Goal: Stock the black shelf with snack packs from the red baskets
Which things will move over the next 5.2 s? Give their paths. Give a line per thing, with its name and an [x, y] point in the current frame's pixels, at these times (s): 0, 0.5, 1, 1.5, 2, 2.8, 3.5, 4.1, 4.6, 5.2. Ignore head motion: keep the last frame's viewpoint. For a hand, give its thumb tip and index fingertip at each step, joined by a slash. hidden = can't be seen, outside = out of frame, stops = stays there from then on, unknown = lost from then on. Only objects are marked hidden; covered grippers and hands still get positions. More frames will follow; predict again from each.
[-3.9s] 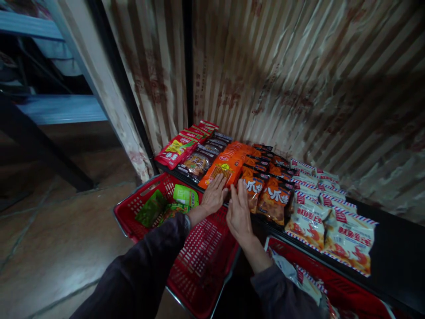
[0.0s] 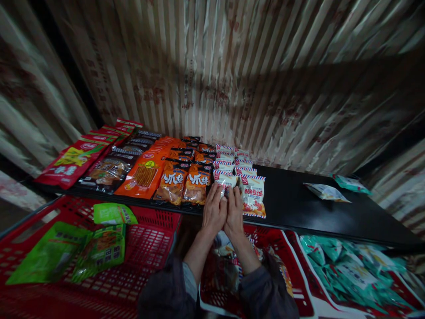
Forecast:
left hand: [223, 198]/[223, 186] [228, 203]/[226, 188] [256, 211]/[255, 196] [255, 210]/[254, 196] [250, 206]/[252, 190] [248, 199]/[246, 184] [245, 197]/[243, 182] [230, 192]/[228, 178] [238, 194]/[237, 181] [243, 198]/[245, 187]
right hand: [225, 201]/[229, 187] [246, 203]/[255, 187] [258, 205]/[263, 193] [259, 204]/[261, 192] unknown

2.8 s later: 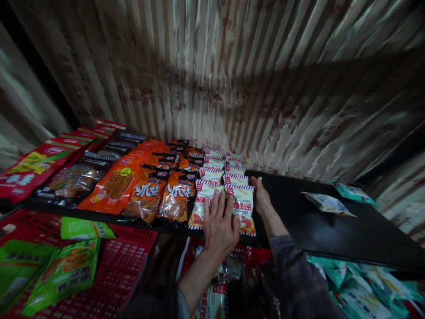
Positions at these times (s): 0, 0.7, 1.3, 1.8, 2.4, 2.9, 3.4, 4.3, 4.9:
left hand: [236, 215]/[233, 197] [232, 213]/[230, 195] [216, 206]/[214, 189] [223, 210]/[223, 194] [229, 215]/[231, 201] [233, 219]/[239, 207] [231, 217]/[235, 206] [237, 225]/[247, 217] [217, 273]/[217, 260]
right hand: [259, 177]/[250, 176] [262, 175]/[250, 174] [259, 193]/[252, 188] [240, 213]/[251, 195] [234, 215]/[251, 200] [237, 221]/[251, 205] [235, 219]/[250, 204] [254, 248]/[255, 235] [238, 277]/[231, 268]

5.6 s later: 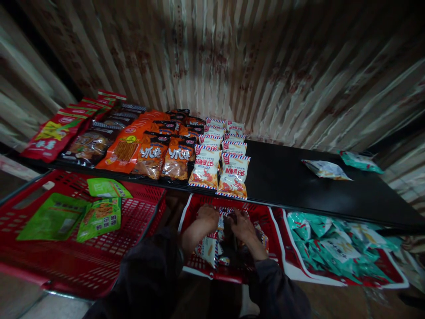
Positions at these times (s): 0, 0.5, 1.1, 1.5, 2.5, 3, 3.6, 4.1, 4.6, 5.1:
white snack pack with striped edges: [220, 222] [214, 223] [215, 221] [224, 221] [243, 182] [241, 186] [255, 193] [261, 184] [248, 166] [249, 165]
left hand: [214, 224]/[215, 219] [213, 221]/[217, 216] [214, 216]/[214, 216] [217, 223]/[221, 213] [236, 169]/[235, 162] [240, 169]/[237, 164] [258, 186]/[255, 177] [256, 190]/[257, 179] [246, 172]/[245, 169] [246, 174]/[246, 169]
right hand: [230, 217]/[232, 210] [226, 212]/[224, 213] [214, 228]/[215, 210] [227, 224]/[223, 218] [247, 195]/[240, 189] [253, 200]/[244, 189] [272, 183]/[267, 185] [285, 181]/[270, 184] [256, 187]/[257, 180] [256, 186]/[260, 177]

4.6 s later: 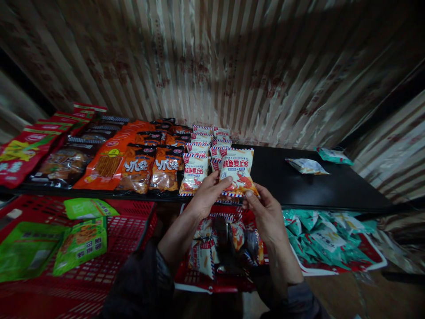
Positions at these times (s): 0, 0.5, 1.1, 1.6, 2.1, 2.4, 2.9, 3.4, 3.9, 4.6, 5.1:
white snack pack with striped edges: [236, 172] [238, 171] [243, 171] [222, 174] [225, 175] [225, 180] [225, 186] [226, 187] [218, 183] [240, 181] [230, 185]
left hand: [235, 178]/[234, 174] [235, 180]/[235, 175] [233, 177]/[233, 167] [216, 161]/[220, 163] [215, 162]/[217, 161] [213, 161]/[215, 162] [213, 162]/[209, 165] [211, 161]/[207, 165] [212, 161]/[208, 167] [220, 165]/[221, 159] [228, 170]/[225, 166]
right hand: [246, 191]/[247, 185] [246, 191]/[249, 181] [245, 202]/[241, 183] [225, 213]/[215, 198] [242, 194]/[244, 191] [241, 195]/[245, 191] [245, 198]/[247, 192] [249, 197]/[251, 192] [213, 213]/[223, 187] [244, 199]/[250, 181] [246, 189]/[235, 187]

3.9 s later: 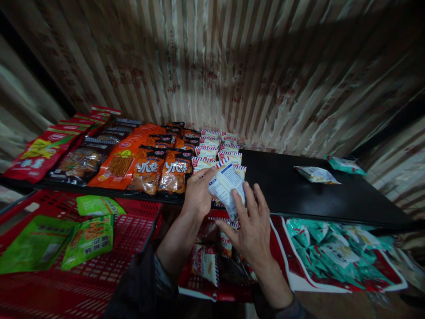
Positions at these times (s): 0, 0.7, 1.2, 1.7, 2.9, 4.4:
white snack pack with striped edges: [227, 188] [250, 187] [239, 190] [235, 191] [249, 193] [251, 202]
left hand: [223, 166]/[218, 171] [230, 170]/[231, 164] [238, 176]/[235, 171] [234, 173]/[228, 172] [245, 199]/[247, 178] [250, 188]/[241, 196]
right hand: [220, 218]/[232, 192] [254, 205]/[259, 187] [255, 195]/[243, 193] [234, 204]/[234, 200] [261, 194]/[258, 185] [259, 194]/[258, 189]

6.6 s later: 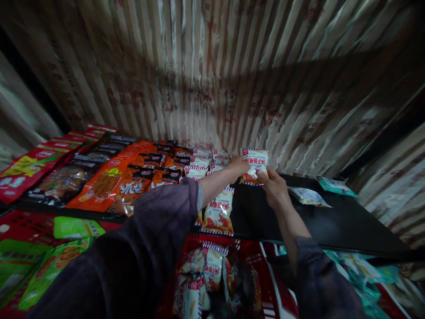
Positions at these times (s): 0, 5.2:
right hand: [256, 171]/[256, 166] [277, 308]/[263, 268]

